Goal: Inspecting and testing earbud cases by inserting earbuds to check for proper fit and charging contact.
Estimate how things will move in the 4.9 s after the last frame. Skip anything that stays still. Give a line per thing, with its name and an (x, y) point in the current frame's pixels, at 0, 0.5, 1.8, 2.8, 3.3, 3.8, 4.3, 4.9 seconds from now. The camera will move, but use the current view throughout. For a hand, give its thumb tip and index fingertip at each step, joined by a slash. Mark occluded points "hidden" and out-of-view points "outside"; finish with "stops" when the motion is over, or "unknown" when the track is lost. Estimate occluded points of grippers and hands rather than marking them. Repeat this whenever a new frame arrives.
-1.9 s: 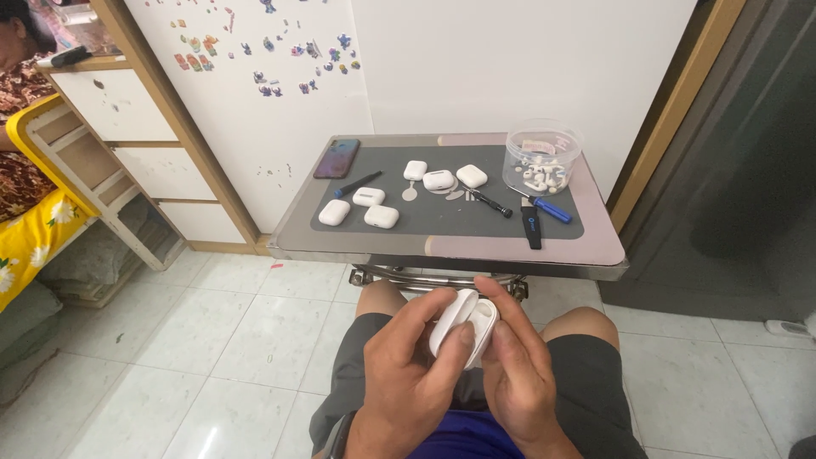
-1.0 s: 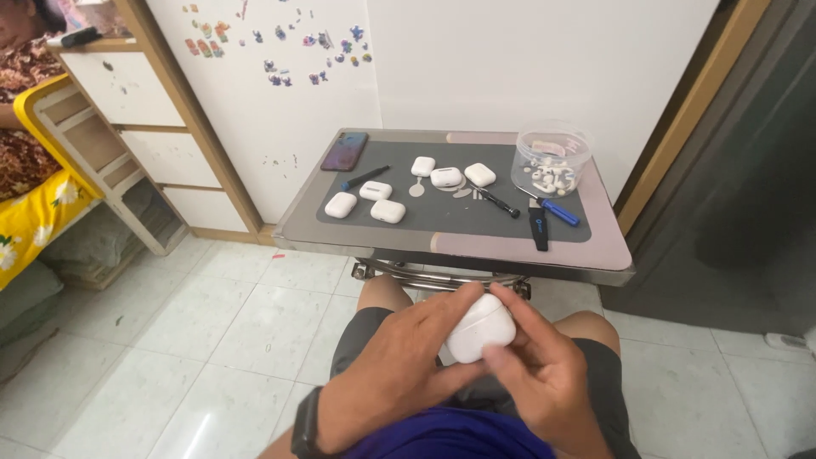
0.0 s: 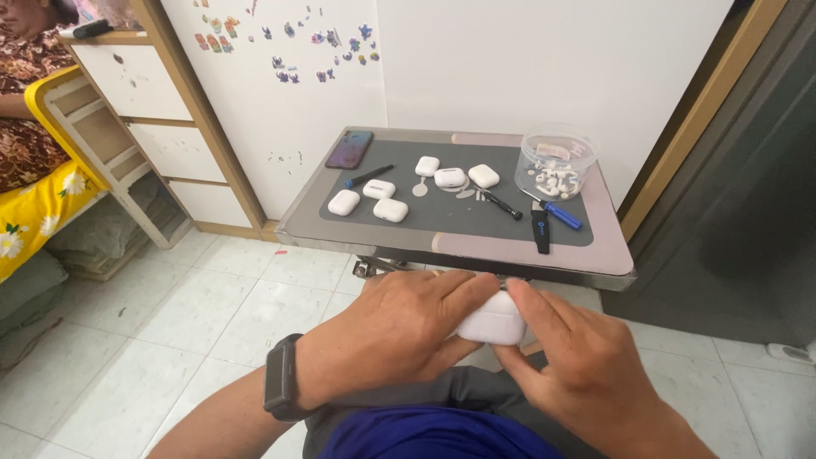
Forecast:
white earbud case with metal hinge: (492, 319) (482, 314) (501, 327) (539, 349) (504, 335) (491, 325) (487, 340) (495, 330)
left hand: (483, 335)/(489, 292) (494, 332)/(497, 260) (489, 317)/(501, 302) (539, 379)/(529, 313) (520, 369)/(519, 297) (476, 320)/(485, 288) (468, 299)/(470, 318) (480, 311)/(480, 308)
right hand: (503, 333)/(513, 291) (475, 345)/(472, 360) (525, 332)/(493, 339) (589, 314)/(538, 314) (537, 336)/(488, 316) (504, 340)/(487, 322) (494, 369)/(482, 336) (522, 336)/(488, 327)

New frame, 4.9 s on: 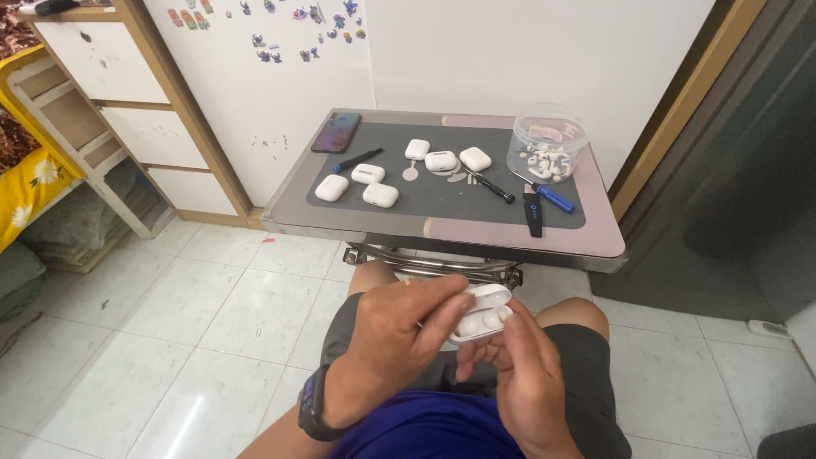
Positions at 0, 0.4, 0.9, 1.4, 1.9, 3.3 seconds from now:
left hand: (464, 295)/(464, 292) (462, 279)/(467, 295) (482, 307)/(467, 330) (490, 316)/(482, 332) (489, 329)/(490, 348) (495, 331)/(494, 360)
right hand: (507, 318)/(473, 310) (510, 308)/(473, 316) (497, 307)/(471, 329) (502, 311)/(478, 326) (503, 334)/(491, 293) (507, 328)/(489, 305)

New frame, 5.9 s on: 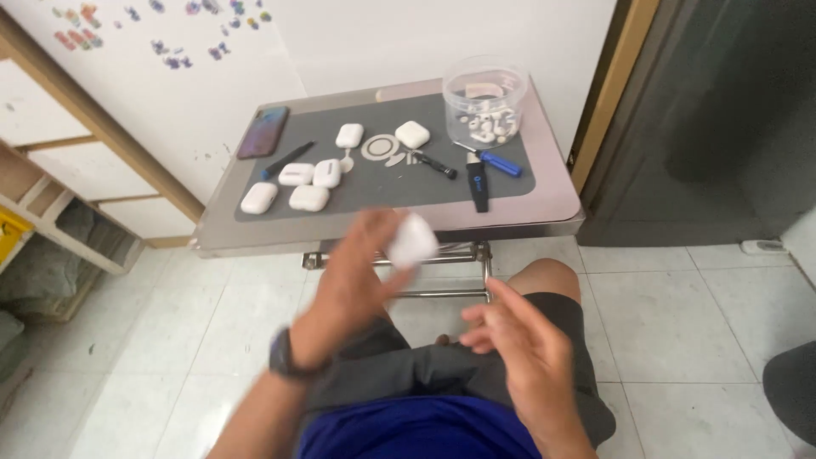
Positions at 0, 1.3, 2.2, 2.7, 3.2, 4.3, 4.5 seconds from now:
white earbud case with blue mark inside lid: (412, 241) (386, 364) (394, 356) (414, 336) (413, 339) (405, 352) (407, 362)
left hand: (407, 263)/(403, 213) (352, 371)/(366, 316) (373, 358)/(384, 322) (391, 341)/(407, 318) (406, 354)/(410, 369) (395, 371)/(407, 313) (406, 395)/(394, 310)
right hand: (495, 321)/(489, 286) (409, 380)/(413, 334) (431, 372)/(408, 338) (433, 346)/(417, 328) (433, 349)/(418, 340) (415, 381)/(406, 338) (416, 389)/(407, 347)

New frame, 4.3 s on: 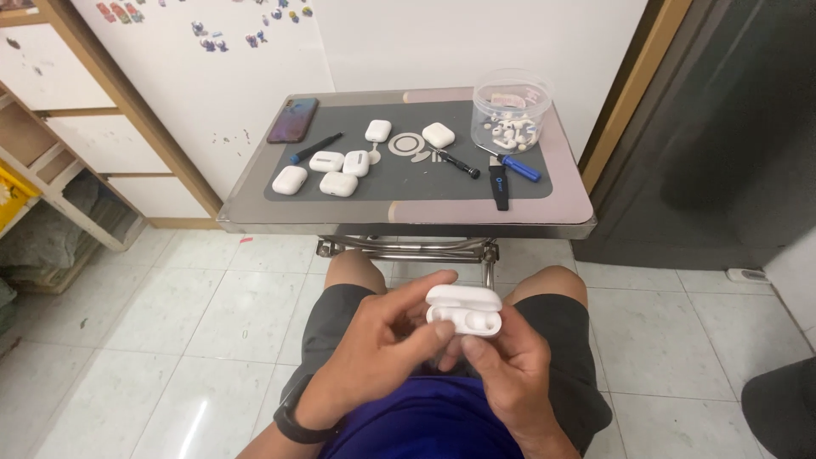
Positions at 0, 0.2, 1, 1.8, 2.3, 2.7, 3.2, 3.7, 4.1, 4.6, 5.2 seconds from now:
white earbud case with blue mark inside lid: (464, 310) (470, 316) (467, 314) (470, 311) (482, 313) (469, 313) (462, 320) (460, 319) (472, 301) (393, 163) (379, 173)
left hand: (450, 328)/(460, 279) (459, 350)/(456, 271) (449, 310)/(464, 296) (441, 295)/(461, 290) (449, 311)/(466, 296) (433, 279)/(458, 296) (431, 279)/(450, 305) (431, 287)/(447, 304) (466, 307)/(468, 282) (395, 172)/(389, 176) (448, 135)/(442, 112)
right hand: (467, 339)/(456, 304) (470, 344)/(457, 311) (473, 329)/(456, 320) (477, 327)/(457, 316) (487, 324)/(467, 310) (483, 332)/(461, 311) (474, 348)/(454, 324) (469, 346)/(448, 324) (486, 312)/(465, 298) (492, 313)/(475, 313) (490, 325)/(469, 315)

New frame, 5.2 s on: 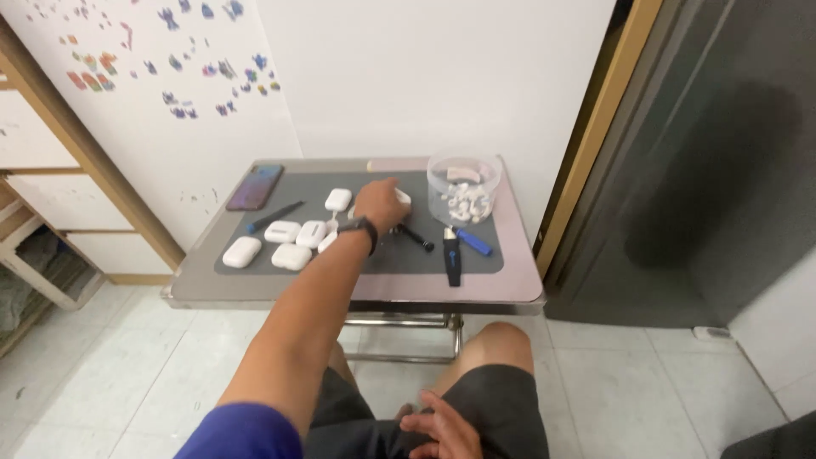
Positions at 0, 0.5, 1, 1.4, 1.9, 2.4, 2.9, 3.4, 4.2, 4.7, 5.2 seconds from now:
off-white earbud case: (399, 199) (419, 383) (355, 434) (368, 443) (351, 448) (372, 430) (378, 418) (387, 429) (373, 434) (378, 452) (393, 453)
left hand: (403, 207)/(399, 184) (427, 394)/(415, 342) outside/(353, 400) outside/(361, 416) (337, 403)/(352, 411) (374, 420)/(377, 388) (379, 417)/(379, 455) (387, 447)/outside (374, 422)/outside (383, 451)/(397, 455) outside
right hand: (442, 410)/(425, 395) (418, 395)/(411, 365) (397, 427)/(383, 402) (409, 444)/(419, 379) (391, 455)/(379, 410) (413, 421)/(395, 385) (408, 420)/(390, 397) (407, 435)/(397, 412) (409, 446)/(387, 406) outside/(400, 412) (414, 452)/(403, 433)

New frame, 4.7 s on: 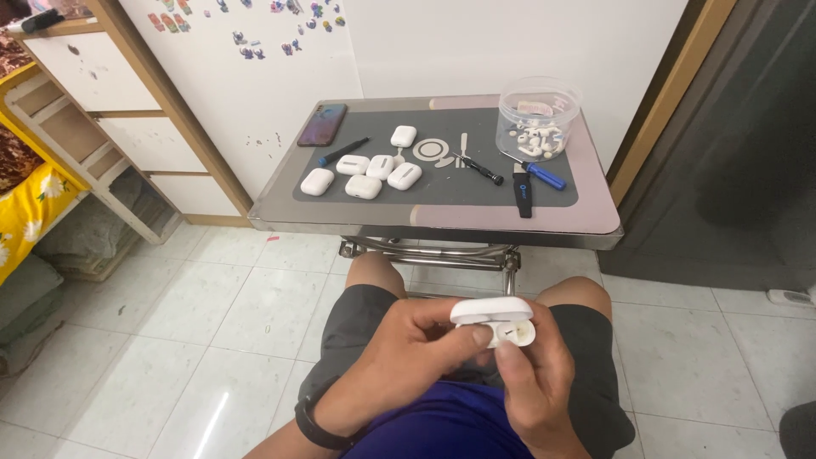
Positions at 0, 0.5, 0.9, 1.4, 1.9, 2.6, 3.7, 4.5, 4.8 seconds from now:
off-white earbud case: (493, 321) (500, 327) (489, 315) (477, 318) (475, 322) (477, 322) (490, 318) (500, 314) (446, 218)
left hand: (488, 331)/(499, 337) (496, 340)/(481, 362) (448, 296)/(482, 288) (457, 289)/(463, 273) (454, 280)/(464, 302) (457, 279)/(465, 310) (467, 314)/(477, 302) (489, 332)/(491, 299) (435, 225)/(433, 200)
right hand: (507, 344)/(496, 306) (509, 342)/(494, 329) (494, 340)/(486, 307) (485, 338)/(468, 321) (485, 348)/(467, 320) (486, 348)/(470, 322) (494, 331)/(482, 311) (510, 320)/(489, 315) (508, 313)/(491, 299)

